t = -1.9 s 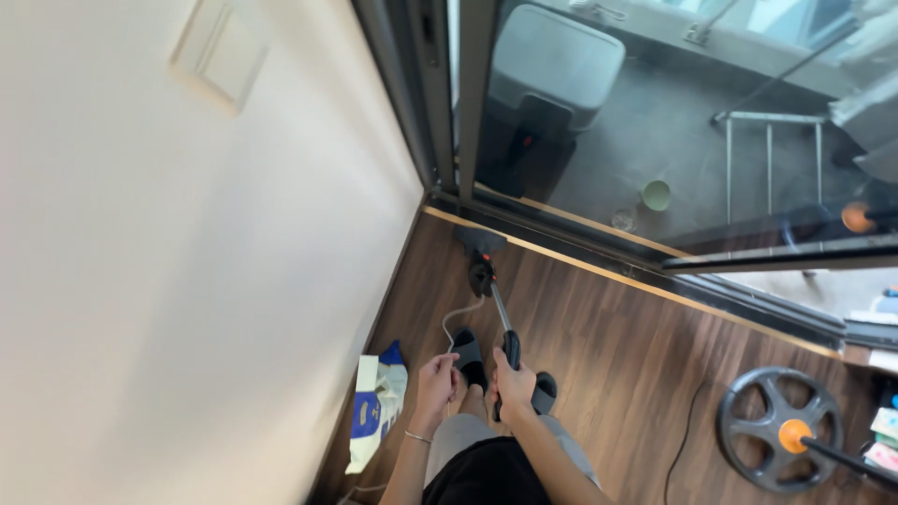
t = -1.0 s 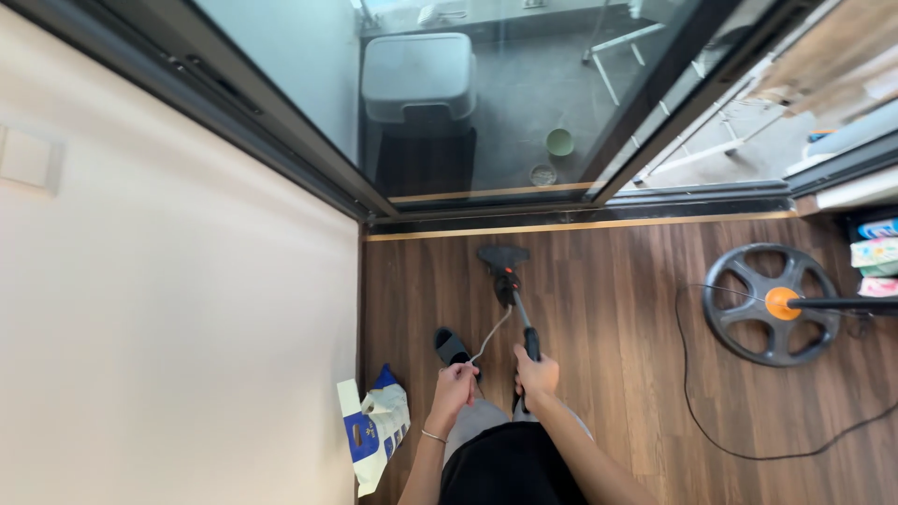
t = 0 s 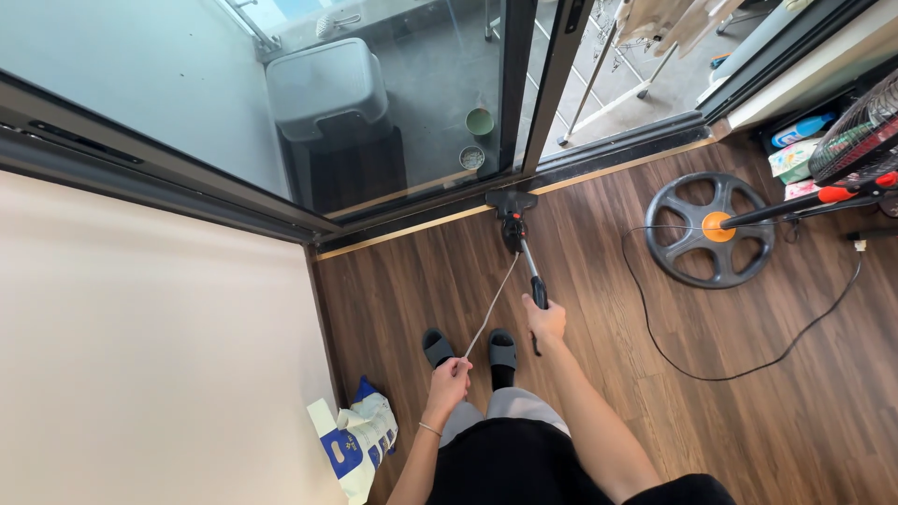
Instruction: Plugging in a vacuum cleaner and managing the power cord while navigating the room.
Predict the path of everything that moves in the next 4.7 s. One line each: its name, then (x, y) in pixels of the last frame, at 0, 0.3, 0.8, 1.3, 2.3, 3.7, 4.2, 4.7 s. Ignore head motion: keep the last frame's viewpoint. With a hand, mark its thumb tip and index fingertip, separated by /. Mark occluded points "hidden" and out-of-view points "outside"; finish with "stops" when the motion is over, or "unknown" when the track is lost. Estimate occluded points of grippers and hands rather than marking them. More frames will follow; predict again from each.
black and orange stick vacuum cleaner: (514, 231) (523, 254) (568, 262) (608, 238) (596, 258) (608, 318) (618, 321) (602, 343)
light grey vacuum power cord: (488, 314) (484, 317) (500, 302) (534, 295) (521, 294) (529, 316) (538, 335) (532, 338)
left hand: (465, 359)/(471, 368) (456, 357)/(463, 361) (471, 346)/(478, 351) (493, 333)/(495, 338) (489, 322)/(490, 329) (490, 330)/(492, 333) (491, 345)/(495, 346) (508, 355)/(510, 355)
right hand: (526, 296)/(532, 314) (535, 325)/(539, 343) (563, 331)/(561, 346) (576, 306)/(572, 321) (565, 336)/(564, 350) (571, 375)/(563, 387) (575, 372)/(571, 387) (575, 404)/(570, 416)

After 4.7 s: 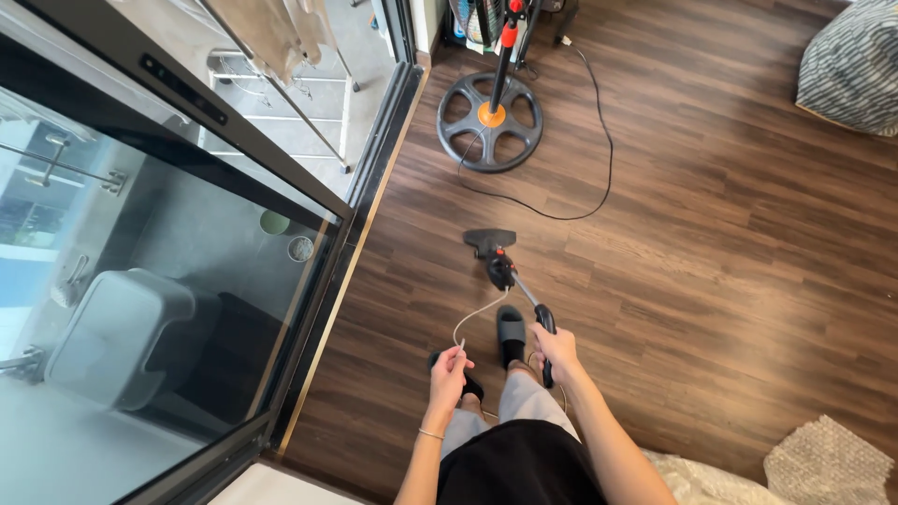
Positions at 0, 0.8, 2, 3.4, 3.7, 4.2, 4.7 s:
black and orange stick vacuum cleaner: (501, 271) (601, 243) (671, 187) (610, 47) (602, 32) (597, 30) (587, 54)
light grey vacuum power cord: (464, 320) (511, 289) (539, 261) (523, 333) stops
black pedestal fan with red blades: (497, 93) (497, 93) (497, 93) (457, 25) (453, 20) (435, 26) (398, 48)
left hand: (461, 353)/(464, 349) (556, 291)/(553, 289) (574, 250)/(568, 251) (540, 14)/(506, 34) (534, 0)/(501, 8) (524, 24)/(500, 26) (500, 46)/(489, 47)
right hand: (533, 326)/(539, 338) (624, 306)/(627, 322) (672, 271)/(680, 286) (669, 99)/(670, 109) (659, 83)/(661, 96) (636, 73)/(642, 86) (639, 104)/(650, 113)

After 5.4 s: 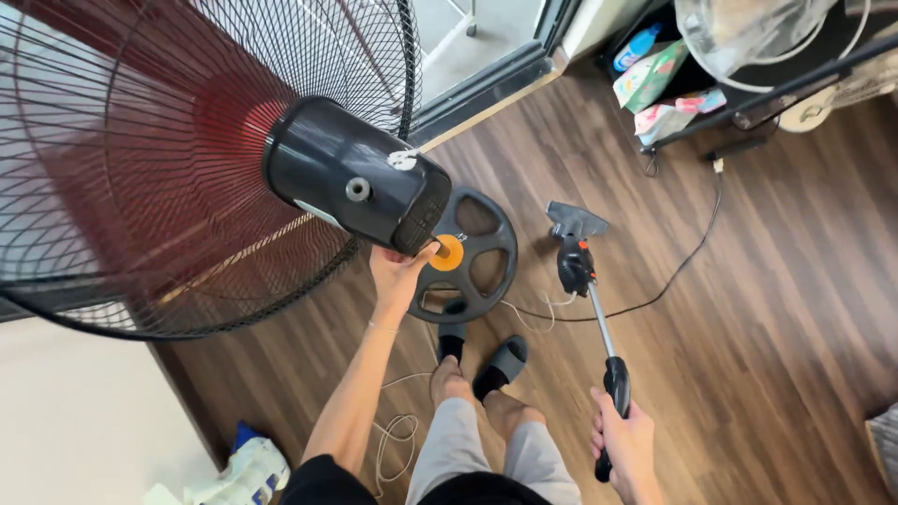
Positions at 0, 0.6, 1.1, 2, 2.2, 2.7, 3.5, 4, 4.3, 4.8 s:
black and orange stick vacuum cleaner: (575, 267) (522, 246) (474, 249) (490, 263) (496, 234) (507, 259) (485, 191) (503, 213) (528, 187) (534, 186)
light grey vacuum power cord: (398, 425) (398, 425) (398, 425) (398, 425) (398, 425) (482, 299) (482, 302) (461, 296) (512, 306) (509, 315)
black pedestal fan with red blades: (309, 161) (280, 210) (232, 247) (246, 274) stops
left hand: (435, 250)/(413, 229) (372, 244)/(360, 229) (344, 269)/(332, 256) (438, 341)/(432, 339) (491, 335)/(476, 323) (515, 311)/(497, 288) (478, 316)/(487, 332) (462, 311)/(472, 326) (508, 322)/(516, 333) (498, 339)/(507, 359)
right hand: (597, 395)/(607, 415) (557, 388)/(566, 404) (522, 391)/(535, 411) (516, 395)/(524, 421) (523, 372)/(529, 395) (528, 436)/(540, 464) (525, 336)/(541, 358) (512, 357)/(513, 382) (528, 326)/(532, 350) (560, 311)/(567, 334)

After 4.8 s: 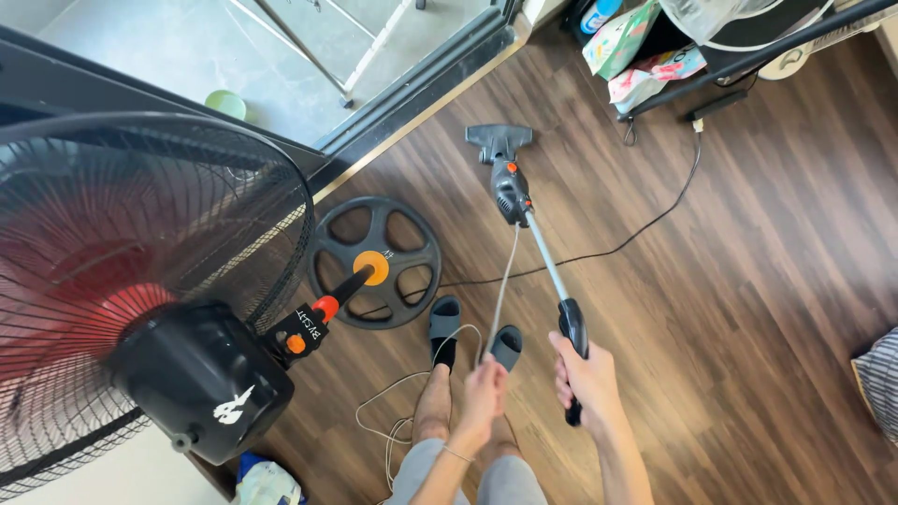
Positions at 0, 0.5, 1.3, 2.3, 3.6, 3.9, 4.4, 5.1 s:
black and orange stick vacuum cleaner: (511, 192) (503, 135) (502, 96) (606, 126) (619, 71) (612, 61) (622, 160) (659, 131)
light grey vacuum power cord: (498, 311) (460, 269) (491, 243) (521, 243) (552, 224) (541, 228) (507, 235) (535, 240)
left hand: (490, 357)/(502, 377) (455, 318)/(470, 328) (511, 296)/(524, 293) (543, 293)/(552, 289) (561, 283)/(569, 280) (547, 282)/(554, 279) (549, 277)/(556, 272) (559, 301)/(567, 298)
right hand: (555, 332)/(565, 356) (527, 269)/(538, 290) (586, 206)/(605, 219) (635, 255)/(645, 278) (693, 153)/(717, 157) (699, 154)/(723, 160) (674, 283)/(686, 304) (649, 265)/(651, 287)

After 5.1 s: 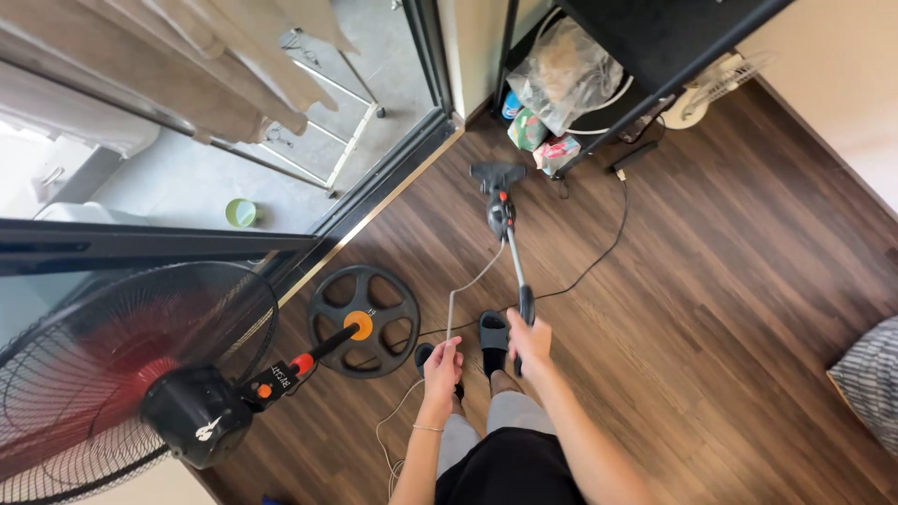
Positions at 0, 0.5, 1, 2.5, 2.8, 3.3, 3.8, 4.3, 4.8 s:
black and orange stick vacuum cleaner: (502, 216) (520, 210) (507, 256) (460, 226) (464, 292) (460, 279) (467, 318) (459, 330) (467, 276)
light grey vacuum power cord: (452, 296) (468, 304) (442, 304) (430, 303) (411, 322) (406, 350) (393, 360) (406, 354) (420, 363)
left hand: (451, 344)/(461, 341) (456, 345)/(466, 343) (441, 348)/(452, 344) (435, 353)/(443, 347) (420, 361)/(429, 354) (387, 392)/(398, 389) (375, 402)/(386, 400) (385, 403)/(398, 400) (391, 404)/(402, 402)
right hand: (510, 311)/(515, 327) (515, 292)/(522, 305) (512, 345)/(522, 359) (492, 311)/(504, 322) (491, 369)/(502, 380) (475, 354)/(479, 368) (469, 385)/(470, 398) (458, 410)/(464, 424) (474, 355)/(479, 372)

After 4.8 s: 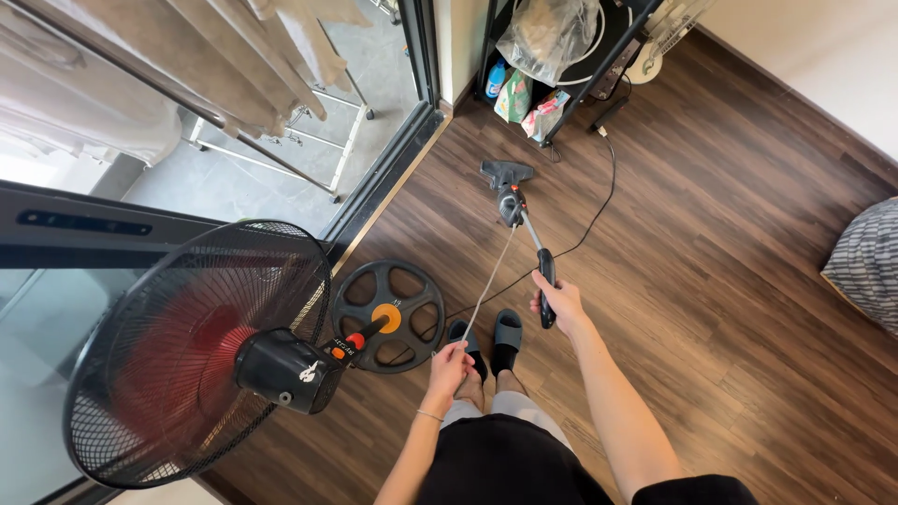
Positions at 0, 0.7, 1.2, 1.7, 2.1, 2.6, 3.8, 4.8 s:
black and orange stick vacuum cleaner: (512, 206) (511, 230) (498, 264) (505, 281) (498, 276) (494, 280) (509, 237) (530, 105)
light grey vacuum power cord: (480, 302) (470, 309) (447, 308) (458, 319) (462, 322) (458, 315) (456, 284) (536, 220)
left hand: (461, 345)/(470, 343) (455, 348)/(463, 347) (449, 350)/(458, 347) (460, 348)/(469, 347) (465, 353)/(473, 351) (462, 350)/(470, 346) (458, 326)/(465, 323) (539, 269)/(545, 268)
right hand: (533, 277)/(540, 293) (552, 303)/(563, 317) (541, 334)/(551, 346) (562, 380)/(571, 390) (543, 358)/(554, 369) (522, 339)/(533, 352) (530, 293)/(536, 303) (583, 176)/(593, 179)

